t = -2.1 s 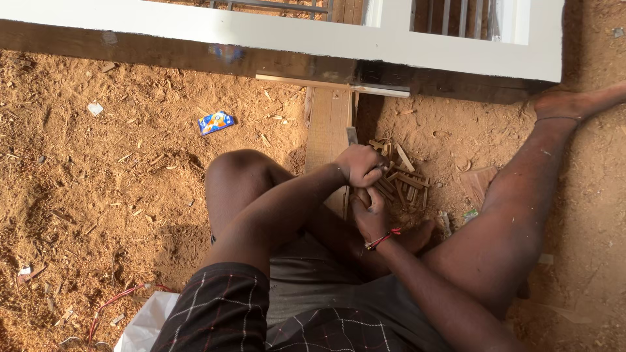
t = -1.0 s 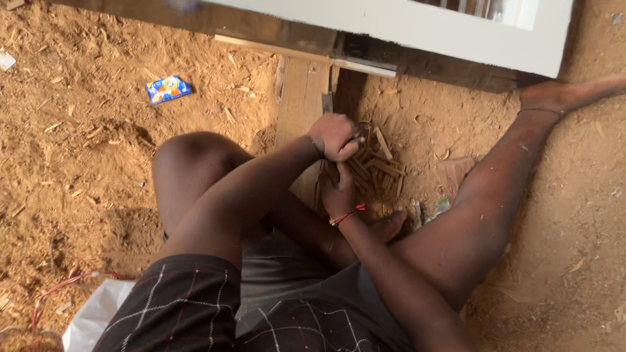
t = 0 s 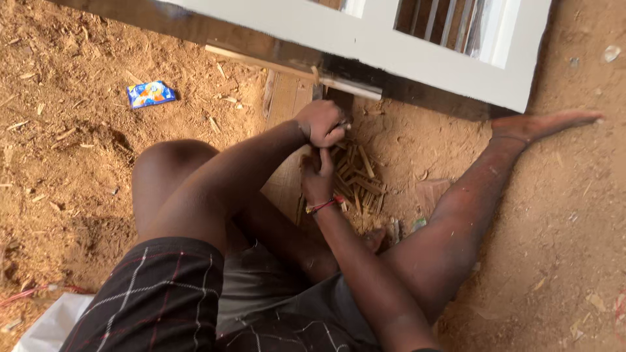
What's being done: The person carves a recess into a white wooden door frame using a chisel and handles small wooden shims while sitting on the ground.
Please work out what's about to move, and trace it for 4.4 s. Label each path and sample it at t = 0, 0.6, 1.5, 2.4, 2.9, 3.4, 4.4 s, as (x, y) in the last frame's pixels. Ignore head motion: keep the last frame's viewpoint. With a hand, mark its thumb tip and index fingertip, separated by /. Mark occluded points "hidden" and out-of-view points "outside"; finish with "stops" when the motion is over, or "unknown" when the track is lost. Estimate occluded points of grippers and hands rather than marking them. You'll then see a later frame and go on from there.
chisel with blue collar and wooden handle: (317, 129) (346, 141) (333, 147) (325, 149) (322, 151) (323, 164) (312, 122)
small wooden shim: (319, 84) (319, 84) (303, 99) (295, 101) (301, 97) (316, 87) (316, 87)
left hand: (339, 133)/(335, 127) (281, 100)/(286, 90) (293, 112)/(294, 108) (292, 111)/(295, 106) (295, 106)/(292, 107) (328, 147)/(334, 134) (336, 128)/(330, 123)
right hand: (305, 158)/(311, 138) (341, 160)/(349, 132) (329, 167)/(337, 143) (319, 169)/(329, 145) (317, 171)/(328, 146) (312, 190)/(325, 163) (299, 150)/(304, 139)

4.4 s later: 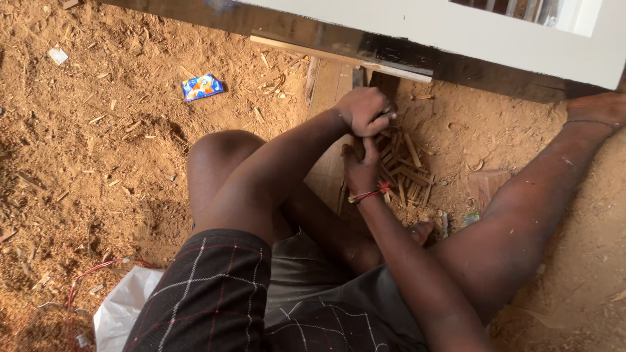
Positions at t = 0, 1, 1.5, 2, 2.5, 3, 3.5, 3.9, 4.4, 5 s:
chisel with blue collar and wooden handle: (359, 117) (390, 141) (380, 143) (370, 158) (357, 158) (361, 143) (358, 129) (412, 138) (384, 146) (368, 169)
small wooden shim: (367, 77) (354, 81) (356, 86) (364, 91) (364, 91) (364, 91) (364, 91) (364, 91) (355, 89) (360, 92)
left hand: (384, 123)/(377, 117) (354, 99)/(352, 103) (347, 102)/(347, 102) (375, 143)/(380, 129) (379, 167)/(377, 157) (382, 155)/(384, 147) (379, 138)/(377, 131) (351, 68)/(353, 64) (342, 112)/(345, 110) (378, 165)/(377, 160)
right hand: (346, 147)/(350, 135) (389, 154)/(392, 136) (377, 161)/(384, 138) (362, 182)/(373, 162) (351, 183)/(350, 183) (351, 171)/(352, 163) (345, 151)/(349, 138) (403, 156)/(418, 134) (377, 166)/(390, 141) (359, 185)/(369, 167)

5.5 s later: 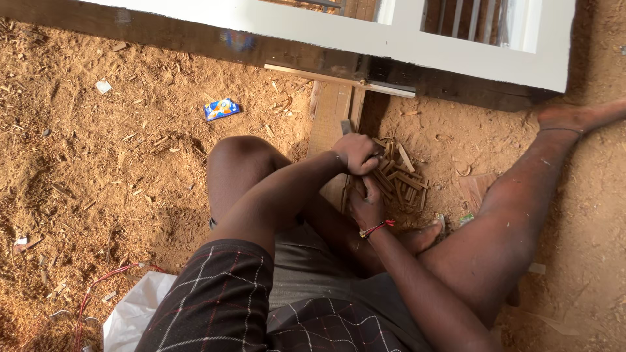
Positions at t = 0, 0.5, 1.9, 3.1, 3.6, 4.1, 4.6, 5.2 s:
chisel with blue collar and wooden handle: (355, 164) (353, 148) (358, 140) (351, 146) (346, 127) (410, 143) (460, 166) (409, 167)
small wooden shim: (353, 103) (353, 103) (353, 103) (353, 103) (353, 103) (339, 94) (422, 169) (407, 150)
left hand: (373, 163)/(370, 158) (373, 149)/(374, 143) (377, 143)/(379, 137) (372, 145)/(373, 137) (370, 126)/(369, 120) (337, 102)/(332, 94) (410, 177)/(414, 171) (404, 141)/(412, 128)
right hand: (349, 189)/(350, 175) (348, 175)/(350, 165) (351, 169)/(354, 156) (343, 168)/(348, 152) (335, 150)/(343, 131) (404, 169)/(415, 139) (440, 188)/(445, 172) (402, 189)/(400, 178)

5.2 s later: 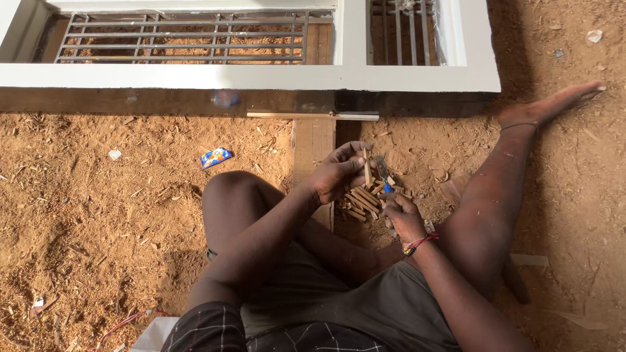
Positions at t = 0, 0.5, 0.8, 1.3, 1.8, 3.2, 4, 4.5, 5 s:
chisel with blue collar and wooden handle: (386, 187) (385, 185) (386, 183) (393, 185) (390, 187) (368, 172) (345, 171) stops
small wooden shim: (368, 167) (306, 148) (291, 132) (312, 138) (330, 130) (315, 140) (318, 142) (323, 137) (326, 140)
left hand: (362, 160)/(368, 149) (292, 143)/(291, 143) (287, 150)/(284, 148) (314, 139)/(312, 136) (323, 141)/(321, 139) (296, 130)/(299, 127) (312, 158)/(315, 153) (308, 152)/(319, 143) (327, 155)/(324, 147)
right hand: (384, 208)/(381, 198) (382, 206)/(380, 197) (383, 205)/(380, 194) (389, 205)/(387, 194) (386, 206)/(383, 197) (362, 195)/(362, 176) (342, 191)/(348, 168) (342, 190)/(350, 168) (348, 187)/(353, 172)

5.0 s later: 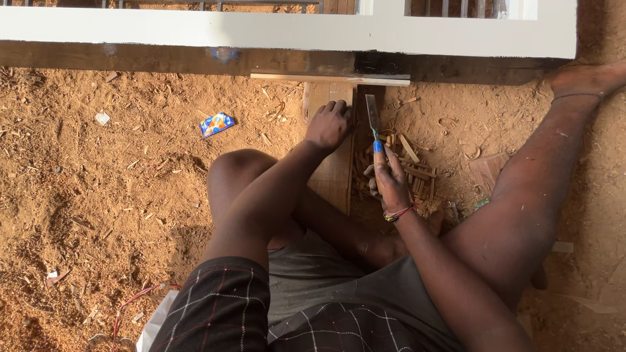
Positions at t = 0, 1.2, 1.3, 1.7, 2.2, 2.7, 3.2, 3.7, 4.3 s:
chisel with blue collar and wooden handle: (378, 145) (372, 159) (368, 164) (365, 167) (361, 156) (363, 164) (360, 153) (355, 141) (354, 129)
left hand: (352, 122)/(348, 110) (339, 116)/(346, 109) (336, 114)/(347, 106) (338, 114)/(348, 106) (336, 114)/(349, 103) (341, 112)/(347, 102) (335, 115)/(349, 106) (340, 114)/(348, 107) (338, 129)/(348, 115)
right hand: (378, 163)/(382, 144) (369, 180)/(379, 155) (367, 184)/(375, 159) (366, 188)/(371, 164) (359, 173)/(365, 150) (363, 181)/(369, 159) (358, 170)/(364, 148) (354, 158)/(360, 136) (350, 142)/(357, 126)

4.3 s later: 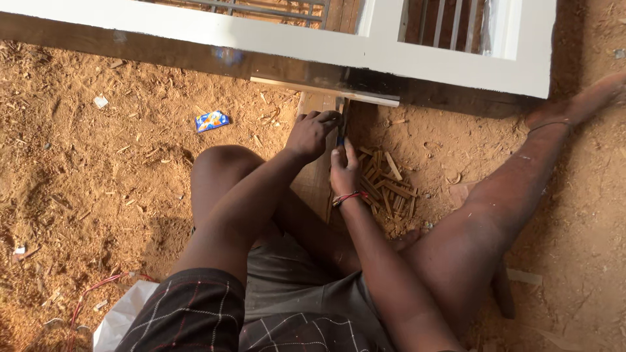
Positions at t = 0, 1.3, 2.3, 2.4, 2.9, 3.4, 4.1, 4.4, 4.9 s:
chisel with blue collar and wooden handle: (341, 140) (363, 155) (345, 176) (345, 173) (344, 157) (346, 146) (361, 159) (359, 159) (347, 171)
left hand: (325, 136)/(337, 125) (333, 130)/(337, 128) (335, 126)/(340, 116) (335, 126)/(340, 116) (328, 118)/(343, 108) (322, 121)/(337, 98) (328, 122)/(339, 115) (330, 124)/(340, 119) (335, 120)/(342, 117)
right hand: (336, 151)/(345, 138) (360, 165)/(357, 166) (343, 190)/(350, 172) (343, 188)/(350, 169) (341, 167)/(349, 151) (343, 161)/(352, 144) (356, 175)/(366, 156) (353, 175)/(364, 155) (345, 186)/(353, 168)

